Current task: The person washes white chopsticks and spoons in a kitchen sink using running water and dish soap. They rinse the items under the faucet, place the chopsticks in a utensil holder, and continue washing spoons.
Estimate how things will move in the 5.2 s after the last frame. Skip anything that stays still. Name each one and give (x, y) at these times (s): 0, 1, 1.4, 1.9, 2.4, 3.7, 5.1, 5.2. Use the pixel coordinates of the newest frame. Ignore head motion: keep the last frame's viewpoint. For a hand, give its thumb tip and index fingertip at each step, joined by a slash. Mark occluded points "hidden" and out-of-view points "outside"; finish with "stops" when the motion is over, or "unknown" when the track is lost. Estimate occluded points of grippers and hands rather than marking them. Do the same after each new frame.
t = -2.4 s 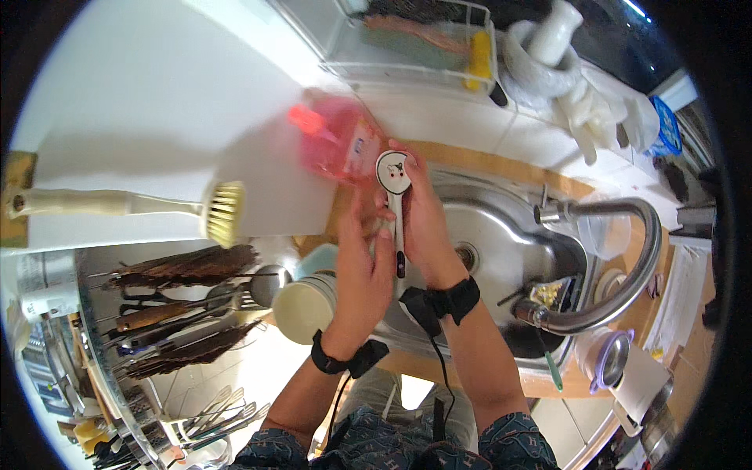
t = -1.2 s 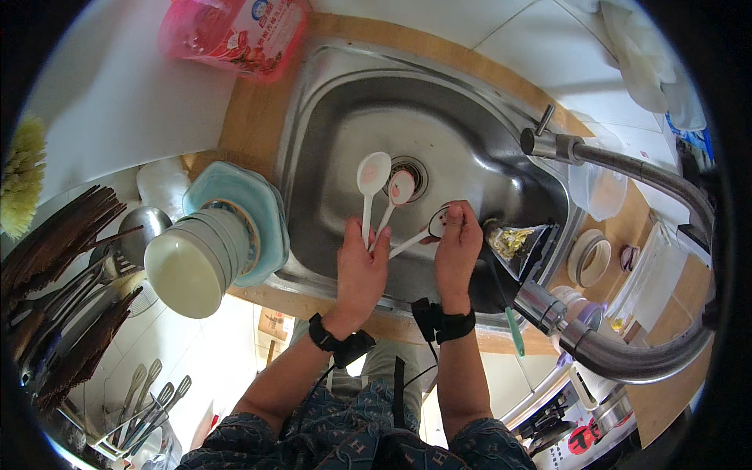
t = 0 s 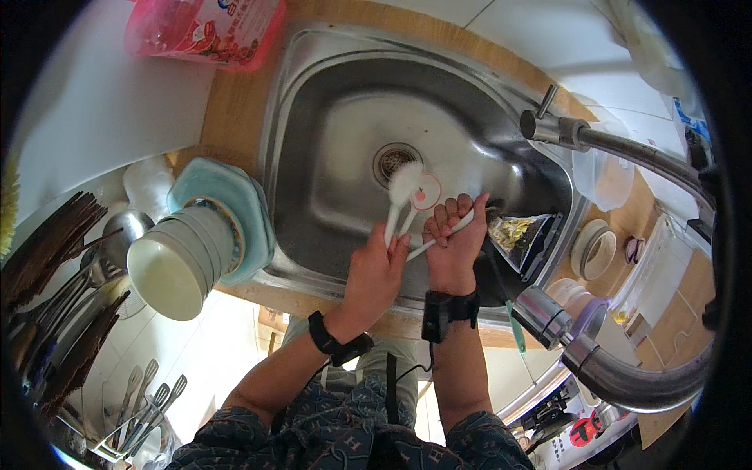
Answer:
white spoon with black rim and cartoon face: (447, 231) (445, 219) (456, 214) (423, 212) (391, 210) (404, 214) (412, 223) (422, 227)
white spoon with pink rim: (418, 204) (402, 202) (416, 209) (437, 242) (436, 237) (465, 217) (437, 216) (436, 216)
plain white spoon: (397, 203) (393, 208) (401, 213) (421, 232) (405, 210) (425, 225) (403, 216) (415, 220)
left hand: (404, 240)/(391, 244) (398, 239)/(382, 239) (404, 246)/(401, 243) (417, 264)/(415, 276) (411, 244)/(417, 241) (412, 254)/(406, 252) (394, 248)/(397, 237) (402, 252)/(408, 248)
right hand: (485, 193)/(463, 204) (455, 201)/(428, 197) (461, 198)/(441, 186) (450, 200)/(434, 193) (465, 203)/(441, 203) (474, 209)/(452, 204) (443, 208)/(441, 191) (439, 207)/(433, 191)

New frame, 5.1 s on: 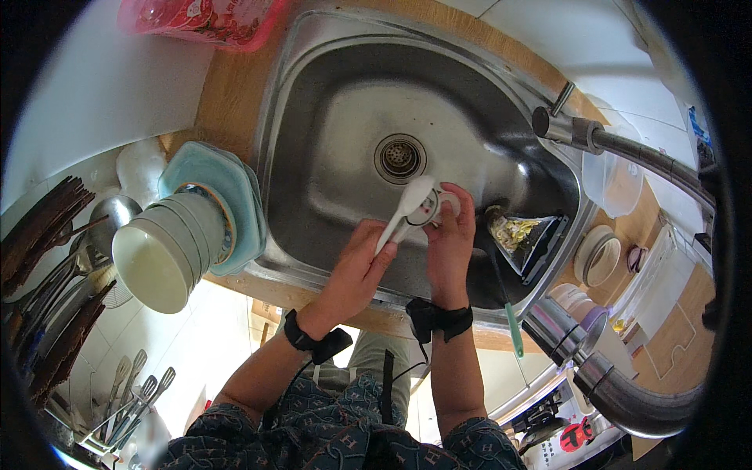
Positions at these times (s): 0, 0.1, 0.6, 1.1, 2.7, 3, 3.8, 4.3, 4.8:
white spoon with black rim and cartoon face: (414, 219) (424, 223) (422, 235) (367, 203) (393, 208) (365, 195) (392, 225) (355, 211) (321, 199)
white spoon with pink rim: (439, 211) (438, 212) (433, 216) (379, 210) (398, 224) (376, 209) (402, 234) (370, 218) (335, 209)
plain white spoon: (404, 210) (416, 215) (419, 223) (451, 235) (439, 246) (407, 251) (418, 215) (385, 208) (349, 202)
metal spoon: hidden (472, 213) (472, 213) (472, 213) (472, 213) (472, 213) (472, 213) (472, 213) (443, 212)
left hand: (394, 243)/(397, 233) (401, 248)/(408, 244) (405, 254)/(409, 244) (392, 234)/(399, 241) (384, 241)/(371, 237) (376, 229)/(365, 224) (391, 260)/(394, 243) (370, 239)/(367, 220) (343, 224)/(343, 217)
right hand: (446, 204)/(444, 186) (442, 203)/(436, 186) (432, 206)/(425, 196) (480, 211)/(488, 191) (384, 267)/(387, 260) (413, 243)/(411, 240) (418, 205)/(423, 180) (444, 203)/(441, 196) (445, 224)/(451, 222)

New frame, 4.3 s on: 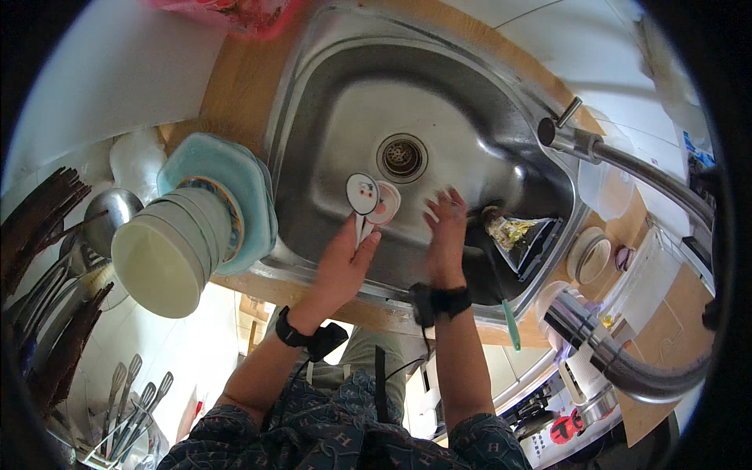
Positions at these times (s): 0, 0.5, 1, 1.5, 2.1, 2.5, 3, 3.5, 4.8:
white spoon with black rim and cartoon face: (361, 209) (330, 197) (364, 160) (384, 169) (366, 164) (361, 169) (358, 184) (378, 218) (369, 212)
white spoon with pink rim: (376, 216) (344, 208) (378, 169) (396, 179) (384, 172) (379, 175) (373, 192) (391, 224) (380, 218)
plain white spoon: (393, 208) (359, 200) (391, 165) (411, 173) (397, 165) (391, 169) (386, 186) (403, 222) (391, 215)
metal spoon: (475, 211) (448, 211) (421, 211) (417, 232) (408, 229) (408, 231) (446, 232) (435, 228) (432, 206)
left hand: (376, 238)/(372, 219) (355, 222)/(352, 216) (400, 184)/(399, 186) (413, 203)/(402, 206) (397, 196)/(385, 194) (403, 199)/(392, 203) (398, 212)/(396, 215) (404, 238)/(401, 250) (396, 235)/(395, 254)
right hand: (444, 203)/(440, 196) (439, 222)/(445, 221) (429, 241)/(428, 260) (422, 245)/(422, 259) (419, 250)/(418, 260) (413, 248)/(417, 255) (442, 222)/(434, 214) (477, 203)/(450, 198) (418, 209)/(405, 218)

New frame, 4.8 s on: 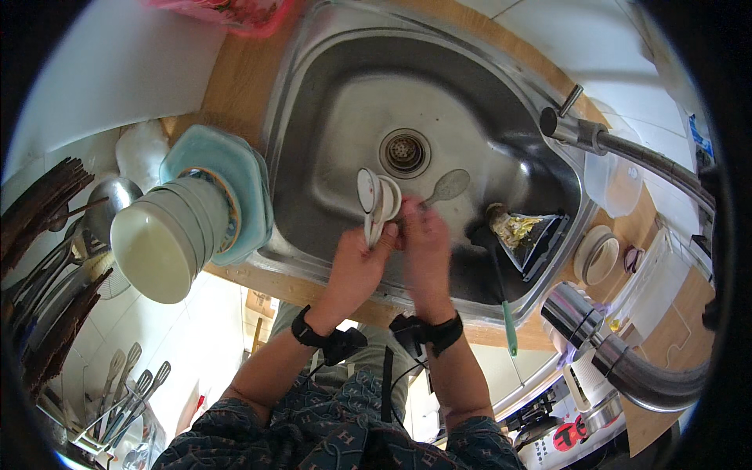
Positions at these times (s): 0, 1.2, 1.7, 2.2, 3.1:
white spoon with black rim and cartoon face: (368, 206) (354, 197) (368, 204) (367, 211) (356, 193)
white spoon with pink rim: (378, 211) (364, 203) (378, 209) (375, 216) (367, 198)
plain white spoon: (390, 208) (376, 204) (390, 210) (387, 216) (378, 196)
metal spoon: (431, 200) (420, 194) (431, 203) (426, 207) (407, 188)
left hand: (395, 228)/(394, 249) (386, 220)/(384, 244) (397, 228)/(396, 250) (396, 234)/(397, 255) (383, 221)/(391, 233)
right hand: (417, 203)/(405, 212) (578, 185)/(581, 166) (556, 106)/(565, 113) (483, 181)/(488, 156) (456, 136)/(437, 116)

